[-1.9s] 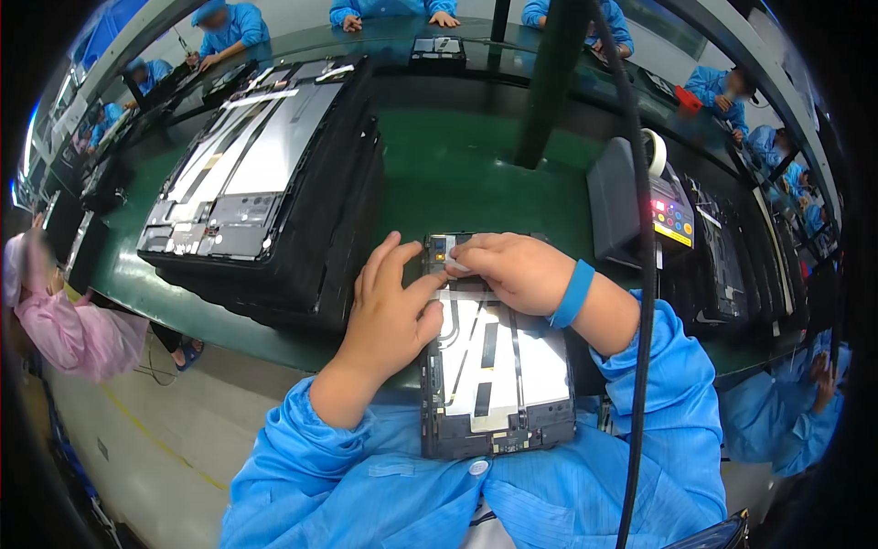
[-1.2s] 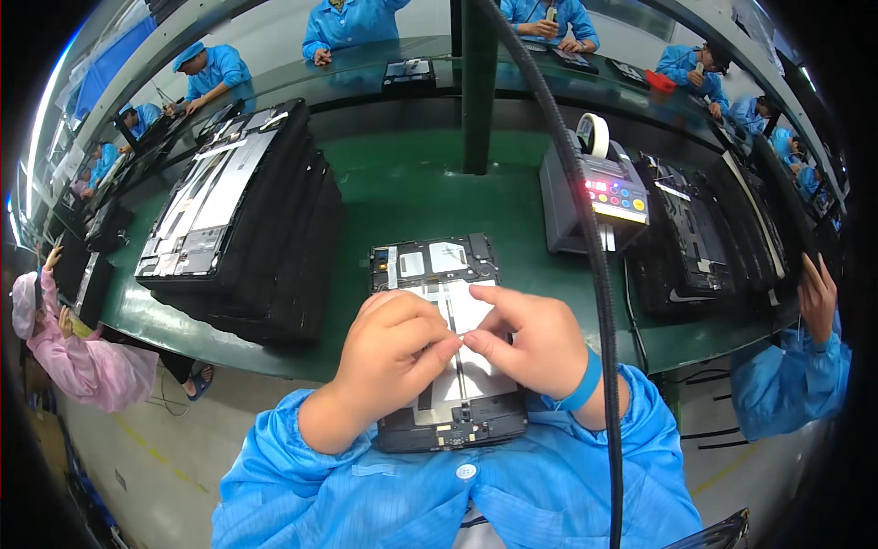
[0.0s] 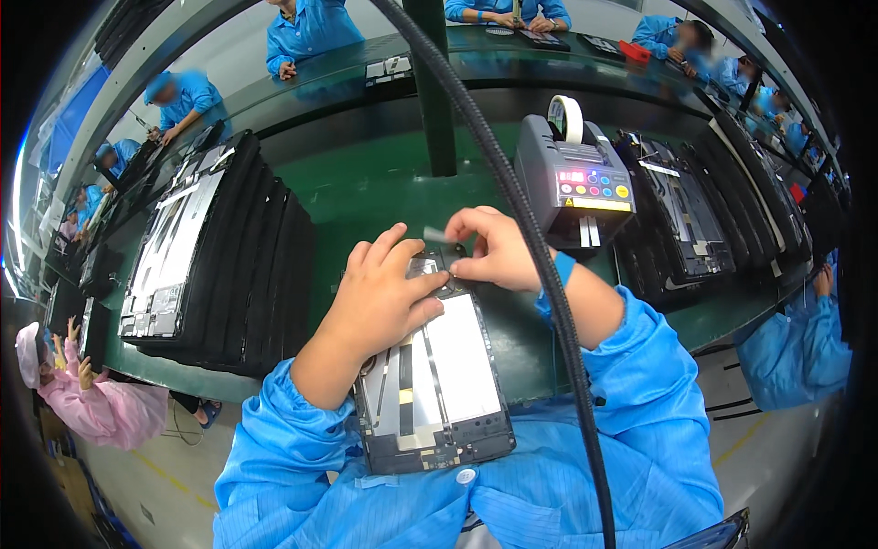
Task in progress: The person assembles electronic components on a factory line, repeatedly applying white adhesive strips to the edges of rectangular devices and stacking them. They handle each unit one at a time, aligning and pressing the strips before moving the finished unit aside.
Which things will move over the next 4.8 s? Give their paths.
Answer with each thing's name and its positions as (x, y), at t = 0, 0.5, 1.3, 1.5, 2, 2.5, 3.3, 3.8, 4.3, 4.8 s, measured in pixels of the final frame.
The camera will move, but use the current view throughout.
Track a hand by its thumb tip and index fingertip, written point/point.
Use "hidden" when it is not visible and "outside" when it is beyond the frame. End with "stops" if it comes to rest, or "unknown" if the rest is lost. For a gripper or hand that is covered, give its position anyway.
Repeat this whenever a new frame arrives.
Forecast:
open tablet assembly with silver back: (432, 364) (432, 364) (419, 366) (359, 318) (161, 239) stops
white adhesive strip: (438, 235) (446, 274) (449, 276) (448, 149) (198, 150) hidden hidden hidden hidden hidden
white adhesive strip: hidden hidden hidden hidden hidden (586, 240) (384, 394) (378, 375) (344, 300) (361, 278)
white adhesive strip: hidden hidden hidden hidden hidden hidden hidden hidden (346, 286) (364, 258)
left hand: (436, 311)/(440, 281) (441, 290)/(437, 277) (399, 472)/(340, 371) (320, 540)/(225, 332) (69, 285)/(110, 231) (376, 408)/(357, 364) (385, 406)/(382, 401) (371, 389)/(371, 376) (368, 349)/(364, 332) (369, 347)/(367, 322)
right hand: (457, 271)/(451, 236) (456, 279)/(469, 275) (487, 428)/(500, 344) (497, 432)/(499, 304) (198, 277)/(247, 219) (595, 234)/(584, 245) (397, 401)/(406, 396) (394, 381)/(401, 371) (374, 305)/(359, 291) (381, 299)/(380, 273)

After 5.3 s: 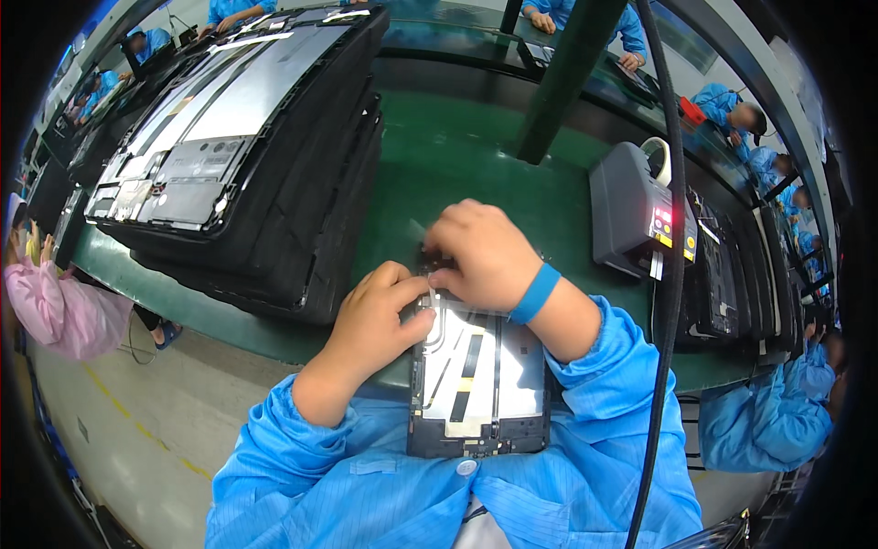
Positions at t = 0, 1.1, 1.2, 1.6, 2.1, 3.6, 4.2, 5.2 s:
white adhesive strip: (417, 233) (434, 286) (436, 284) (444, 271) (444, 257) stops
white adhesive strip: hidden (440, 251) (446, 245) (444, 239) (455, 216) (561, 300) (544, 227) (529, 238)
left hand: (427, 316)/(428, 289) (428, 315)/(427, 288) (427, 315)/(428, 288) (428, 316)/(431, 287) (424, 313)/(431, 283) (555, 294)/(556, 285) (507, 296)/(516, 286) (504, 300)/(520, 284)
right hand: (439, 275)/(435, 256) (445, 274)/(453, 268) (447, 271)/(452, 268) (449, 259)/(457, 255) (459, 253)/(466, 239) (571, 305)/(571, 305) (532, 283)/(549, 244) (532, 288)/(539, 249)

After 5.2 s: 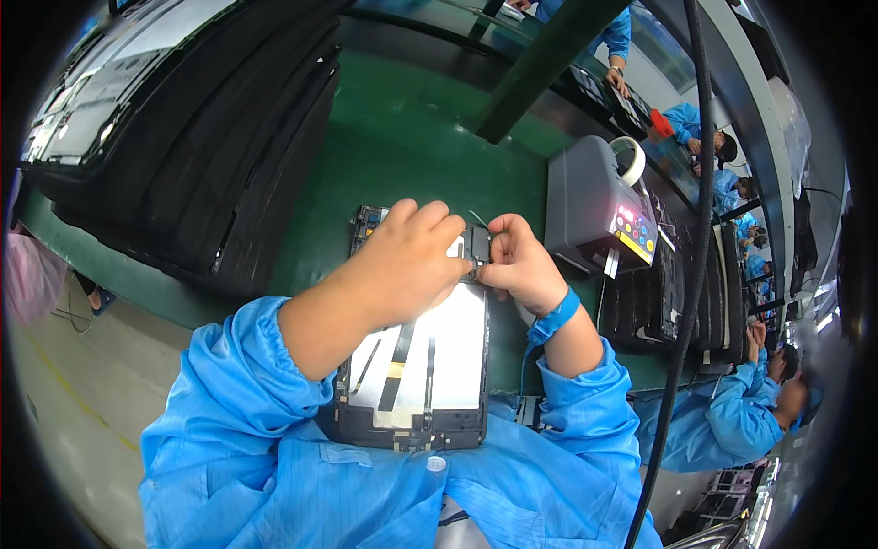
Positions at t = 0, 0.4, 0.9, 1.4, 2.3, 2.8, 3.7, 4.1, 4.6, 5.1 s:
open tablet assembly with silver back: (416, 332) (416, 332) (416, 332) (416, 332) (416, 332) (416, 332) (418, 333) (261, 62) outside (231, 17)
white adhesive strip: (479, 218) (474, 220) (476, 222) (511, 233) (484, 240) (466, 259) (480, 273) hidden hidden hidden
left hand: (446, 281)/(465, 267) (445, 282)/(464, 266) (447, 286)/(463, 268) (473, 287)/(487, 272) (447, 281)/(462, 261) (455, 268)/(451, 257) (383, 461)/(366, 374) unknown
right hand: (478, 272)/(488, 232) (477, 276)/(489, 230) (475, 273)/(489, 233) (511, 243)/(513, 246) (488, 254)/(491, 241) (477, 256)/(482, 257) (462, 389)/(495, 327) (635, 283)/(608, 75) (329, 6)/(340, 4) (273, 212)/(267, 172)

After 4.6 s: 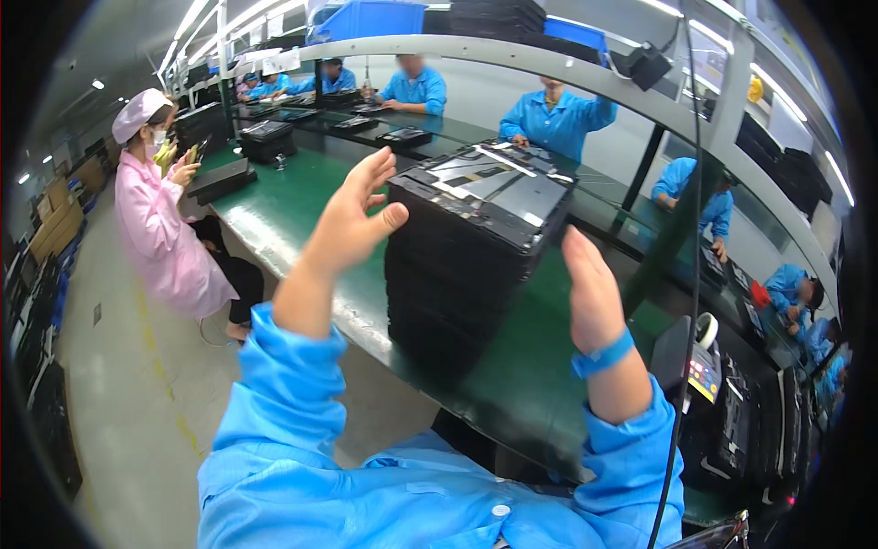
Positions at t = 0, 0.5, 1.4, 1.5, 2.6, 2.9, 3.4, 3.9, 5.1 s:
tall stack of black tablet assemblies: (466, 274) (463, 268) (301, 177) (301, 179) (334, 169) stops
open tablet assembly with silver back: (734, 425) (734, 425) (734, 425) (734, 425) (734, 425) (734, 425) (730, 421) (717, 439) (637, 353)
left hand: (409, 208)/(383, 148) (470, 387)/(407, 334) (292, 241)/(264, 217) (292, 243)/(265, 219) (590, 514)/(616, 490) (696, 462)/(686, 440) (712, 453)/(688, 434) (695, 451)/(674, 443) (580, 417)/(578, 360)
right hand: (568, 239)/(562, 227) (490, 331)/(485, 307) (318, 209)/(339, 206) (319, 207)/(340, 206) (687, 431)/(696, 424) (743, 489)/(732, 486) (730, 485)/(722, 479) (735, 479)/(715, 473) (676, 427)/(673, 397)

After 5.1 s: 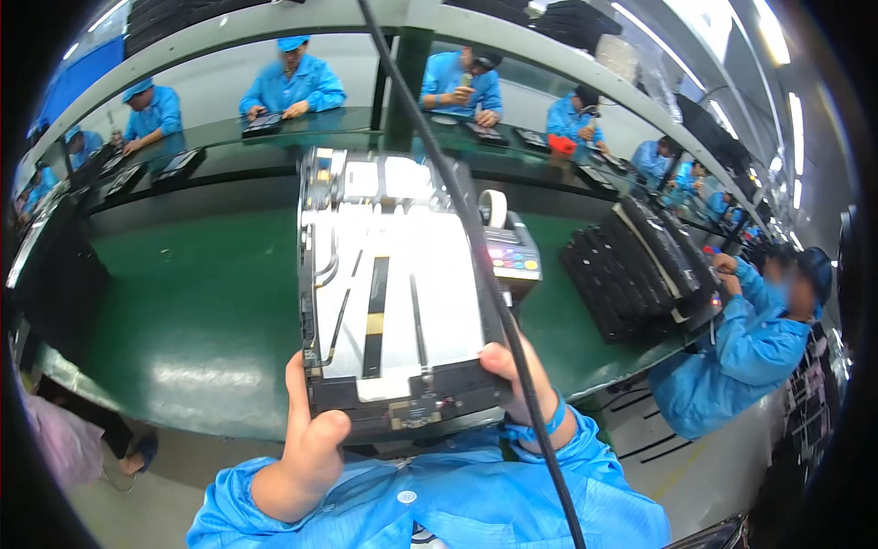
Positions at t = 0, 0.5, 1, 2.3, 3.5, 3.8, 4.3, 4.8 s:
open tablet assembly with silver back: (395, 288) (360, 360) (357, 352) stops
white adhesive strip: hidden (502, 296) (464, 313) (315, 295) (315, 295) (315, 295) (315, 295) hidden
white adhesive strip: hidden hidden hidden (296, 264) (317, 281) (319, 278) (314, 273) (314, 273)
white adhesive strip: hidden hidden hidden (299, 246) (328, 260) (328, 263) (327, 282) (354, 267)
left hand: (341, 414)/(324, 339) (301, 436)/(306, 405) (340, 365)/(340, 337) (310, 325)/(300, 300) (314, 323)/(312, 301) (312, 322)/(312, 299) (314, 320)/(311, 297) (336, 363)/(325, 329)
right hand: (487, 350)/(473, 308) (500, 335)/(488, 332) (467, 325)/(459, 337) (317, 282)/(312, 263) (323, 272)/(337, 283) (326, 276)/(343, 282) (338, 291)/(323, 290) (347, 354)/(340, 339)

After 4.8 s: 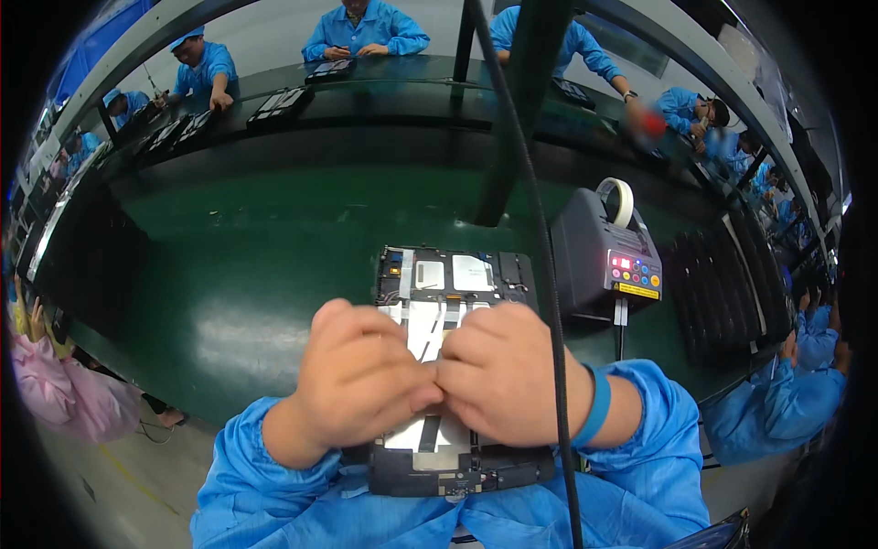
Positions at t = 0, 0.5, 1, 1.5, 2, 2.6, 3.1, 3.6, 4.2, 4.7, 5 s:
open tablet assembly with silver back: (456, 368) (456, 368) (456, 368) (456, 368) (456, 368) (456, 368) (440, 366) (364, 374) (312, 333) (304, 335) (304, 335)
white adhesive strip: hidden hidden hidden hidden hidden hidden (416, 315) (320, 314) (298, 294) (279, 303) hidden
white adhesive strip: (406, 273) (406, 273) hidden hidden hidden hidden (393, 276) (290, 266) (282, 269) (275, 272) (275, 272)
white adhesive strip: (454, 259) (486, 241) (513, 227) hidden hidden (490, 282) (467, 283) (398, 265) (345, 271) (334, 284) hidden
white adhesive strip: hidden hidden hidden hidden hidden hidden (628, 315) (628, 315) (618, 307) (451, 379) (411, 318)
white adhesive strip: hidden hidden hidden hidden hidden hidden (634, 317) (634, 317) (623, 306) (486, 332) (455, 281)
left hand: (436, 402)/(427, 364) (514, 327)/(518, 283) (489, 322)/(503, 292) (472, 321)/(486, 295) (468, 324)/(489, 290) (479, 300)/(470, 292) (347, 304)/(338, 258) (253, 384)/(252, 302) (258, 326)/(248, 282) (438, 391)/(431, 384) (378, 311)/(384, 278)
right hand: (449, 389)/(443, 371) (563, 304)/(560, 310) (517, 272)/(514, 249) (497, 284)/(495, 243) (504, 279)/(506, 247) (495, 290)/(505, 288) (491, 346)/(515, 302) (472, 425)/(486, 331) (615, 308)/(605, 318) (466, 382)/(474, 366) (449, 313)/(461, 305)

